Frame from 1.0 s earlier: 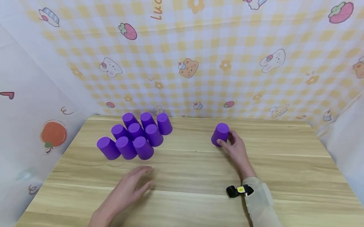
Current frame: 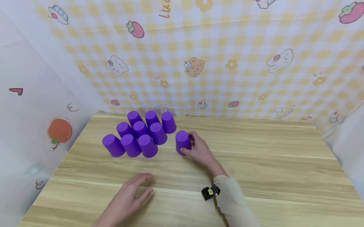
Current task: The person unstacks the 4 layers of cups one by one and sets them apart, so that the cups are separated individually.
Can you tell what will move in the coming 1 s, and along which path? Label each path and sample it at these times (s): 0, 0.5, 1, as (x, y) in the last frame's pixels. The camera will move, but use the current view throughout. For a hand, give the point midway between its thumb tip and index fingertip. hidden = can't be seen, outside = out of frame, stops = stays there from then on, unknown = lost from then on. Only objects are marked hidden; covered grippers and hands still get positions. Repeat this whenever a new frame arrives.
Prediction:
purple plastic cup: (183, 143) (168, 145) (164, 145)
right hand: (181, 143) (166, 146) (162, 146)

